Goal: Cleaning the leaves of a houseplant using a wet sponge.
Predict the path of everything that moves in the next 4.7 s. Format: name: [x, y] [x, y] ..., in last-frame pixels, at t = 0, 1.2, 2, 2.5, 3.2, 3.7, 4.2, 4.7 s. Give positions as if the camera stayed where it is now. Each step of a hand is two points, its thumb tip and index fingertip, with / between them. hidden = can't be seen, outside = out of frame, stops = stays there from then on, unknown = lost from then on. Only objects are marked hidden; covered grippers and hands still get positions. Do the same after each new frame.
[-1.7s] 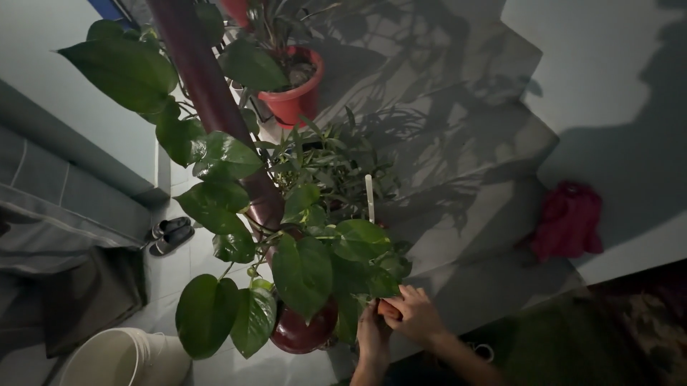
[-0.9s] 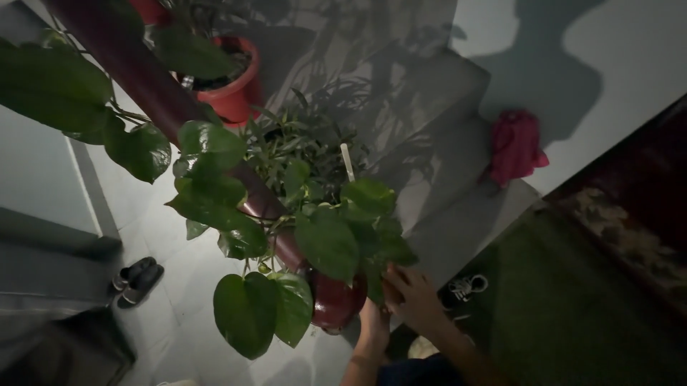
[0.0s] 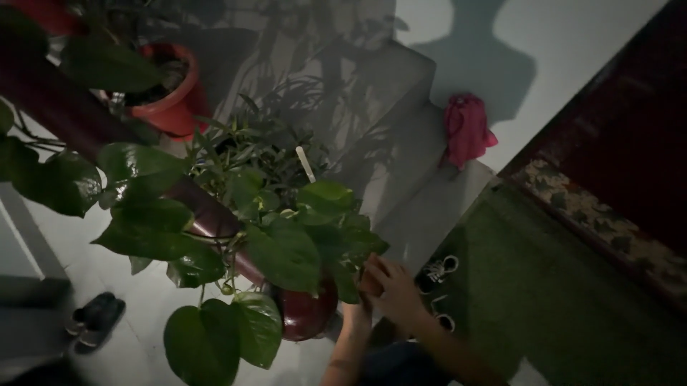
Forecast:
orange sponge: [370, 280] [359, 269] [361, 241] [346, 254] hidden hidden hidden hidden
left hand: [347, 271]/[362, 260] [338, 256]/[348, 260] [305, 265]/[309, 261] [329, 270]/[329, 257] [330, 278]/[330, 280] [327, 271]/[331, 268] [321, 271]/[325, 261] [321, 274]/[325, 266]
right hand: [366, 296]/[366, 265] [356, 265]/[364, 253] [351, 253]/[370, 234] [340, 264]/[353, 246] [336, 266]/[353, 244] [332, 267]/[349, 243] [332, 264]/[345, 245] [319, 265]/[340, 240]

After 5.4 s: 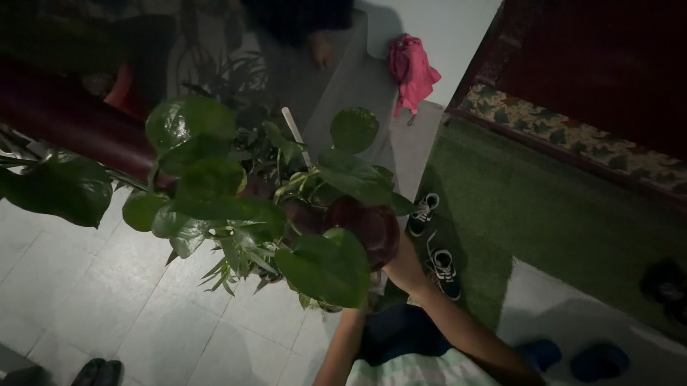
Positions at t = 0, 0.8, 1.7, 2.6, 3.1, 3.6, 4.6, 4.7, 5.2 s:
left hand: [365, 260]/[365, 250] [354, 242]/[359, 236] [342, 224]/[353, 196] [359, 230]/[364, 221] [353, 245]/[359, 234] [360, 241]/[365, 234] [339, 240]/[342, 230] [337, 241]/[337, 228] [350, 249]/[354, 236]
right hand: [365, 245]/[371, 216] [367, 254]/[360, 238] [359, 257]/[356, 246] [359, 249]/[355, 237] [359, 246]/[358, 221] [372, 245]/[367, 232] [426, 213]/[425, 210] [411, 212]/[406, 219] [380, 239]/[381, 218]

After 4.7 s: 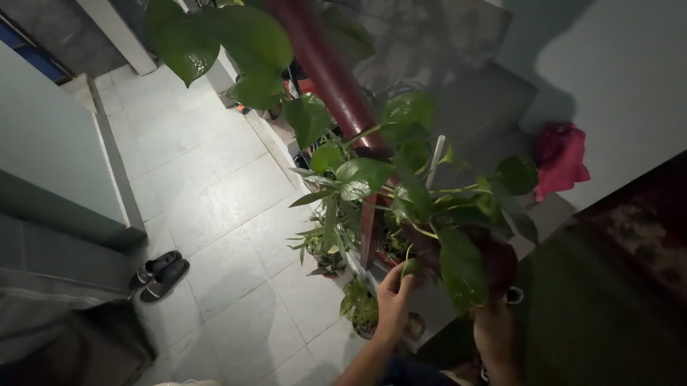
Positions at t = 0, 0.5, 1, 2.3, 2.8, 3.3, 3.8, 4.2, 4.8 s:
orange sponge: hidden hidden [435, 318] [367, 344] [435, 346] [472, 342] [510, 337] [483, 305] [456, 249]
left hand: [411, 275]/[415, 264] [417, 289]/[424, 279] [400, 306]/[402, 306] [342, 311]/[352, 314] [428, 321]/[426, 307] [394, 281]/[389, 261] [319, 140]/[267, 137] [285, 147]/[212, 120] [295, 148]/[217, 126]
right hand: [486, 291]/[475, 294] [451, 299]/[459, 279] [443, 316]/[436, 304] [375, 338]/[372, 338] [460, 354]/[453, 356] [518, 348]/[513, 360] [510, 316]/[516, 329] [509, 321]/[500, 324] [471, 262]/[478, 271]

